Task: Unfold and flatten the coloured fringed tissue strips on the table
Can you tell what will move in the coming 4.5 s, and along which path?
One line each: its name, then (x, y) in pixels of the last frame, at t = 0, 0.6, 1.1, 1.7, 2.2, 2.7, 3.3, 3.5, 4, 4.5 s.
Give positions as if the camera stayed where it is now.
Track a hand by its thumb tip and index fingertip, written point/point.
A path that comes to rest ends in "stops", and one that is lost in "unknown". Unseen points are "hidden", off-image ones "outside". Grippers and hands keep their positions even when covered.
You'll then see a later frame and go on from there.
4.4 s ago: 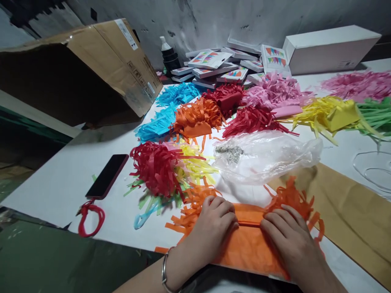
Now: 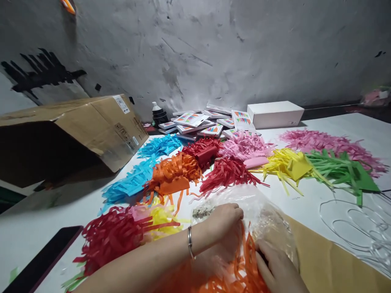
orange fringed tissue sheet: (241, 275) (230, 285) outside outside outside outside outside outside outside outside
left hand: (235, 223)/(240, 226) (239, 219)/(236, 219) (195, 231)/(194, 226) outside outside outside outside outside outside outside
right hand: (254, 248)/(253, 262) (255, 250)/(251, 262) (257, 251)/(257, 263) outside outside outside outside outside outside outside

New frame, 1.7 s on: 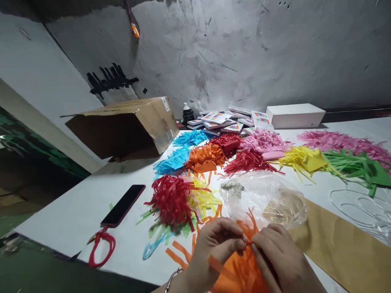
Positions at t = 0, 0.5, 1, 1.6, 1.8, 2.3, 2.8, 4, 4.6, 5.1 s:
orange fringed tissue sheet: (241, 265) (241, 267) (242, 264) (241, 261) (242, 260) (240, 261) (240, 263) (240, 265) (240, 261) (222, 260)
orange fringed tissue sheet: hidden hidden hidden hidden hidden hidden hidden (239, 231) (239, 228) (205, 194)
left hand: (246, 243)/(240, 237) (245, 262)/(249, 257) (247, 256)/(243, 252) (250, 262)/(245, 259) (247, 265)/(245, 262) (246, 261)/(246, 261) (245, 252)/(243, 264) (238, 237)/(232, 244) (230, 227)/(224, 235) (177, 183)/(176, 188)
right hand: (255, 250)/(253, 263) (259, 261)/(258, 281) (251, 267)/(250, 256) (253, 274)/(247, 266) (253, 268)/(249, 271) (251, 265)/(248, 274) (254, 262)/(251, 271) (252, 246)/(251, 243) (253, 249)/(249, 254) (257, 261)/(248, 247)

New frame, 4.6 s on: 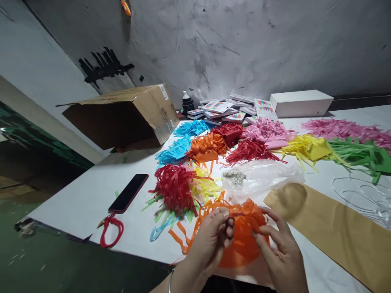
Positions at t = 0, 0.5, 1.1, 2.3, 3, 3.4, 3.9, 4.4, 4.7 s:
orange fringed tissue sheet: (242, 243) (224, 242) (237, 231) (240, 233) (242, 233) (239, 232) (246, 229) (239, 237) (226, 234)
orange fringed tissue sheet: (241, 213) (206, 182) (204, 164) stops
left hand: (233, 212)/(226, 219) (178, 171)/(178, 176) (236, 270)/(235, 242) (230, 255)/(240, 258) (229, 231)/(236, 236) (217, 222)/(221, 227) (232, 234)/(235, 237) (231, 243)/(235, 247) (197, 229)/(204, 226)
right hand: (255, 232)/(251, 236) (258, 242)/(250, 230) (254, 246)/(255, 223) (251, 254)/(243, 241) (252, 234)/(257, 216) (256, 226)/(258, 232) (262, 216)/(263, 219) (251, 248)/(241, 243) (254, 246)/(247, 247)

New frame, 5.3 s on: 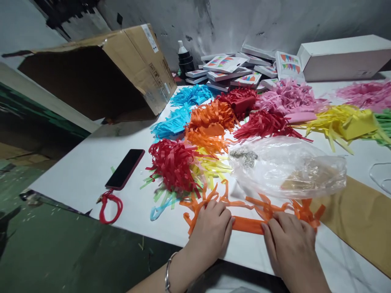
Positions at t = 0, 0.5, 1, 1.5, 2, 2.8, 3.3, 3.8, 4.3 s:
orange fringed tissue sheet: (247, 225) (247, 224) (249, 230) (243, 226) (247, 232) (251, 230) (258, 252) (260, 251) (272, 230)
left hand: (228, 217)/(228, 223) (240, 229)/(242, 222) (231, 229)/(232, 236) (236, 228)/(237, 231) (240, 231)/(237, 236) (247, 228)/(246, 233) (267, 267)/(266, 267) (282, 252)/(266, 239) (269, 185)/(276, 172)
right hand: (268, 223)/(269, 231) (256, 231)/(252, 238) (272, 229)/(264, 232) (260, 232)/(252, 239) (266, 234)/(258, 240) (260, 235)/(254, 233) (296, 280)/(266, 256) unknown

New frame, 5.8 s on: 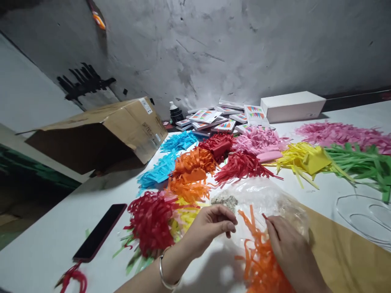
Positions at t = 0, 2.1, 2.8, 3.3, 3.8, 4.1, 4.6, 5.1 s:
orange fringed tissue sheet: (263, 262) (147, 288) stops
stack of blue fringed tissue: (158, 172) (158, 172) (119, 164) (148, 209) outside outside outside outside
left hand: (238, 228)/(234, 223) (128, 230)/(136, 219) (75, 158)/(89, 158) unknown
right hand: (268, 227)/(263, 232) (164, 224)/(163, 216) (173, 184)/(173, 176) (216, 206)/(218, 199) outside/(210, 292) outside outside outside

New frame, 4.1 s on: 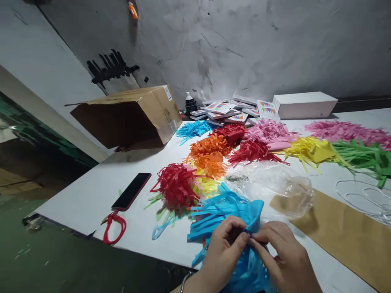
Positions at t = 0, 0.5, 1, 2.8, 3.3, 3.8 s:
stack of blue fringed tissue: (235, 232) (239, 235) (240, 238) (173, 164) (178, 164) (155, 146)
left hand: (249, 233)/(247, 231) (250, 230)/(248, 238) (254, 238)/(252, 237) (158, 138)/(152, 145) (169, 141)/(163, 145) (129, 116)/(129, 122)
right hand: (254, 237)/(254, 243) (264, 250)/(255, 242) (256, 241)/(266, 255) unknown

